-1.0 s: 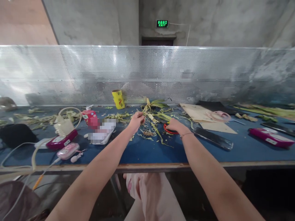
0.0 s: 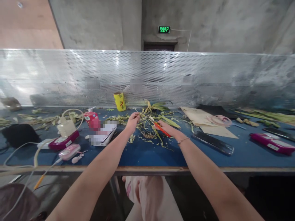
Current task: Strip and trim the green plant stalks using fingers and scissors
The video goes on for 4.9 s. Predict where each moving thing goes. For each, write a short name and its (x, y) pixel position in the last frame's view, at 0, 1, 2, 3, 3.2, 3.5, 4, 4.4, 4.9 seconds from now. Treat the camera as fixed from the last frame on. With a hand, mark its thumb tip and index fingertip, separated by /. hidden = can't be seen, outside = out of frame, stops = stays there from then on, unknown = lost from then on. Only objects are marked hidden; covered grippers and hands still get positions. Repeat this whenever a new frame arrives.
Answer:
right hand: (153, 126)/(155, 127) (153, 126)/(156, 127) (154, 122)/(160, 124) (154, 124)/(160, 119) (154, 124)/(160, 120) (154, 124)/(160, 120) stops

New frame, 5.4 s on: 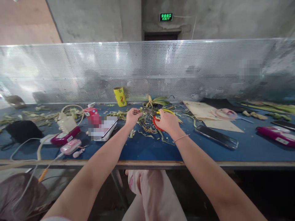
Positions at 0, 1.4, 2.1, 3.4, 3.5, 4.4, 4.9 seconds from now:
scissors with red and yellow handles: (156, 116) (159, 117) (175, 124) (167, 122) (167, 119) (157, 119) (160, 115)
short green stalk piece: (141, 112) (141, 112) (150, 112) (142, 112) stops
left hand: (143, 113)/(139, 112) (142, 112)/(140, 111) (150, 116)/(148, 114) (144, 112)/(140, 112) (143, 112)/(139, 112) (142, 113)/(140, 111) (140, 111)/(137, 109)
right hand: (156, 119)/(160, 113) (159, 118)/(165, 116) (153, 113)/(150, 110) (166, 120)/(168, 120) (166, 118)/(169, 118) (152, 120)/(159, 119) (156, 115)/(162, 118)

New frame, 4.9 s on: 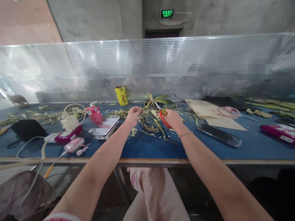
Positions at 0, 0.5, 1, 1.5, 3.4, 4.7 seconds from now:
scissors with red and yellow handles: (161, 114) (159, 113) (161, 112) (160, 113) (156, 117) (166, 116)
short green stalk piece: (142, 110) (143, 110) (152, 113) (151, 113) (148, 110) hidden
left hand: (142, 109)/(138, 108) (141, 110)/(142, 106) (150, 115)/(151, 113) (151, 115)/(151, 115) (150, 110)/(147, 111) unknown
right hand: (158, 113)/(164, 117) (154, 115)/(160, 114) (154, 115)/(158, 114) (153, 114)/(158, 114) (151, 116)/(156, 121) (160, 109)/(163, 117)

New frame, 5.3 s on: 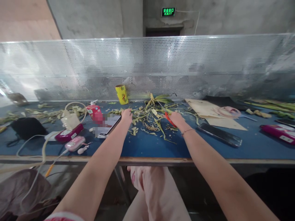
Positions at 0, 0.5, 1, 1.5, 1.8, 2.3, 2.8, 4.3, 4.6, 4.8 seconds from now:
scissors with red and yellow handles: (169, 118) (167, 121) (167, 122) (167, 122) (169, 121) (169, 122) (166, 120) (169, 126) stops
long pale green leaf stalk: (166, 112) (166, 112) (166, 112) (166, 112) (166, 112) (166, 112) (166, 112) (166, 112) (167, 112) (161, 106)
left hand: (132, 109)/(127, 107) (137, 110)/(130, 101) (137, 113)/(130, 103) (139, 115)/(137, 106) (142, 119)/(141, 112) (144, 121)/(144, 118) (143, 122)/(143, 116) (141, 114)/(141, 106) (141, 113)/(140, 108) (144, 113)/(143, 110)
right hand: (165, 115)/(169, 118) (165, 121)/(169, 123) (165, 121)/(169, 123) (165, 121)/(170, 123) (168, 119)/(172, 119) (168, 121)/(173, 123) (163, 118)/(169, 119) (174, 118)/(173, 121) (175, 117)/(174, 118) (171, 113)/(166, 111)

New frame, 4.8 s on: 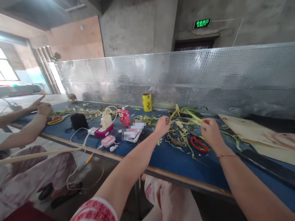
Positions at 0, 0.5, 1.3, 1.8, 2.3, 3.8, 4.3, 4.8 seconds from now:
long pale green leaf stalk: (195, 118) (178, 122) (182, 118) (188, 125) (195, 111) (176, 119) (164, 115) (175, 117)
thin green leaf strip: hidden hidden hidden hidden hidden (199, 115) (205, 112) (211, 121)
left hand: (171, 122)/(170, 119) (171, 118)/(168, 116) (168, 118)/(167, 114) (162, 112)/(166, 116) (169, 116)/(167, 118) (172, 117)/(170, 119) (159, 113)/(157, 115) (171, 116)/(169, 116)
right hand: (203, 127)/(196, 123) (181, 127)/(177, 124) (193, 124)/(193, 122) (194, 132)/(195, 130) (198, 123)/(201, 123) (195, 119)/(193, 120) (203, 119)/(203, 121) unknown

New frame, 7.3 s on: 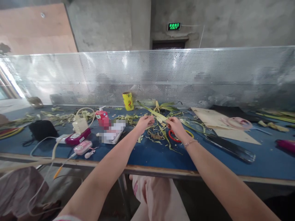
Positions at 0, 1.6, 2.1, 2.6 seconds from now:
scissors with red and yellow handles: (176, 134) (178, 129) (167, 124) (164, 127)
long pale green leaf stalk: (156, 115) (145, 115) (143, 113) (144, 113)
left hand: (154, 116)/(153, 119) (148, 116)/(145, 115) (146, 112)/(142, 113) (148, 112)/(144, 112)
right hand: (165, 120)/(168, 121) (172, 126)/(178, 130) (161, 122)/(165, 124) (157, 124)/(161, 125)

